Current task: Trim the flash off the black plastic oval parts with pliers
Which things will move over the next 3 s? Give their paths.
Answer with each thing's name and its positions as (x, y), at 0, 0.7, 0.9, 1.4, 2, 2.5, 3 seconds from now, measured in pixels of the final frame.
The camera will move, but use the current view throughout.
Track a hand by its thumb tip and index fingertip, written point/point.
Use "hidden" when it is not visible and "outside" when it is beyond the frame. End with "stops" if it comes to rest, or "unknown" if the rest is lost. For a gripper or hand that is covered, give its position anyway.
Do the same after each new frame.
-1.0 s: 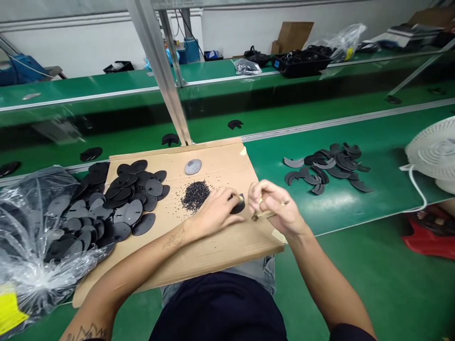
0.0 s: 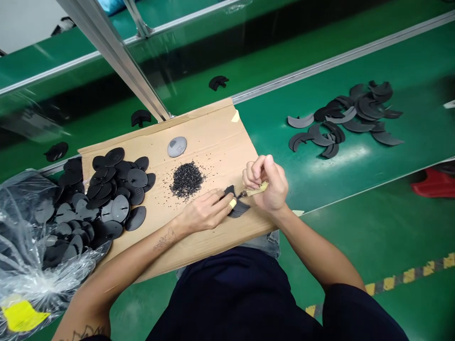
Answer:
yellow-handled pliers: (254, 190) (246, 194) (254, 192) (250, 196) (246, 197) (236, 200) (247, 205)
black crescent plastic part with stem: (237, 204) (237, 207) (247, 199) (228, 211) (229, 210) (233, 213) (229, 219)
left hand: (227, 208)/(236, 202) (231, 205)/(241, 203) (234, 212)/(243, 212) (223, 206)/(228, 205) (226, 209)/(227, 209) (236, 210)/(228, 205) (233, 216)/(220, 212)
right hand: (273, 149)/(259, 177) (265, 165)/(256, 190) (278, 161)/(263, 186) (275, 165)/(261, 188) (253, 167)/(249, 191) (252, 181)/(248, 202) (270, 164)/(261, 184)

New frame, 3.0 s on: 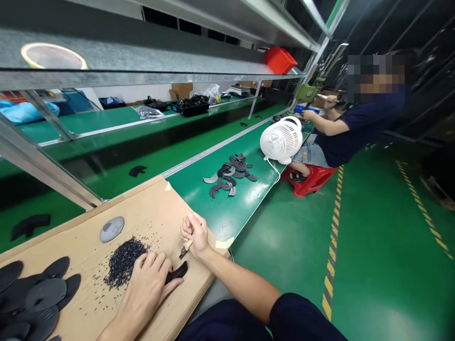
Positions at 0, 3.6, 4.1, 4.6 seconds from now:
yellow-handled pliers: (186, 247) (192, 210) stops
black crescent plastic part with stem: (176, 273) (187, 243) (231, 217) (267, 196)
left hand: (179, 266)/(166, 272) (187, 244)/(182, 249) unknown

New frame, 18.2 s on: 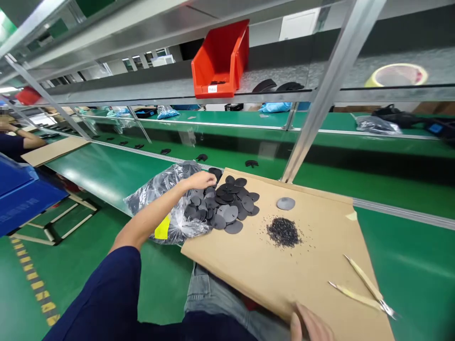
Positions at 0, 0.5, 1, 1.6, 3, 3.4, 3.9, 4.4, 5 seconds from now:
black crescent plastic part with stem: (202, 157) hidden hidden (268, 253) (280, 199) (283, 200) (284, 203) (283, 205) (275, 202)
dark gray oval plastic disc: (286, 203) (286, 203) (286, 203) (286, 203) (272, 198) (276, 200) (280, 204) (276, 205) (273, 205)

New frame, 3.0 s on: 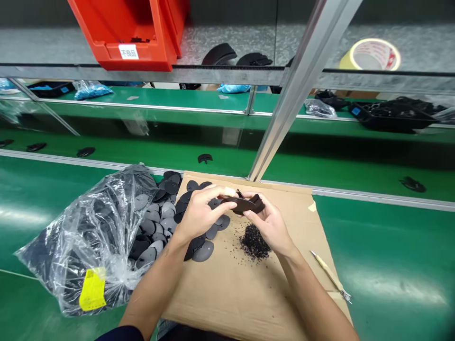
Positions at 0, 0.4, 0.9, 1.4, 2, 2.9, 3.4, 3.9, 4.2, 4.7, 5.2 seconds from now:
yellow-handled pliers: (331, 278) (331, 278) (331, 278) (331, 278) (331, 278) (331, 278) (331, 278) (331, 278) (326, 270) (317, 258) (334, 259)
black crescent plastic part with stem: (247, 203) (257, 204) (259, 206) (259, 207) (250, 204) (253, 218) (254, 220) (261, 229) (245, 225) (256, 257) (244, 251)
dark gray oval plastic disc: (239, 206) (245, 209) (250, 213) (246, 214) (243, 214) (249, 227) (249, 229) (251, 233) (228, 222) (244, 253) (236, 248)
left hand: (235, 199)/(235, 195) (249, 207)/(247, 205) (250, 210)/(249, 209) (248, 209)/(244, 204) (252, 204)/(246, 206) (259, 225)/(264, 207) (264, 230)/(263, 211) (255, 230)/(259, 221) (238, 216)/(240, 212) (255, 257)/(258, 247) (245, 253)/(252, 240)
right hand: (243, 207)/(240, 193) (250, 209)/(245, 195) (252, 212)/(247, 200) (252, 212)/(246, 201) (250, 210)/(250, 215) (259, 221)/(248, 217) (263, 224)/(250, 219) (256, 226)/(243, 215) (290, 259)/(289, 246) (330, 266)/(326, 254) (327, 258)/(325, 243)

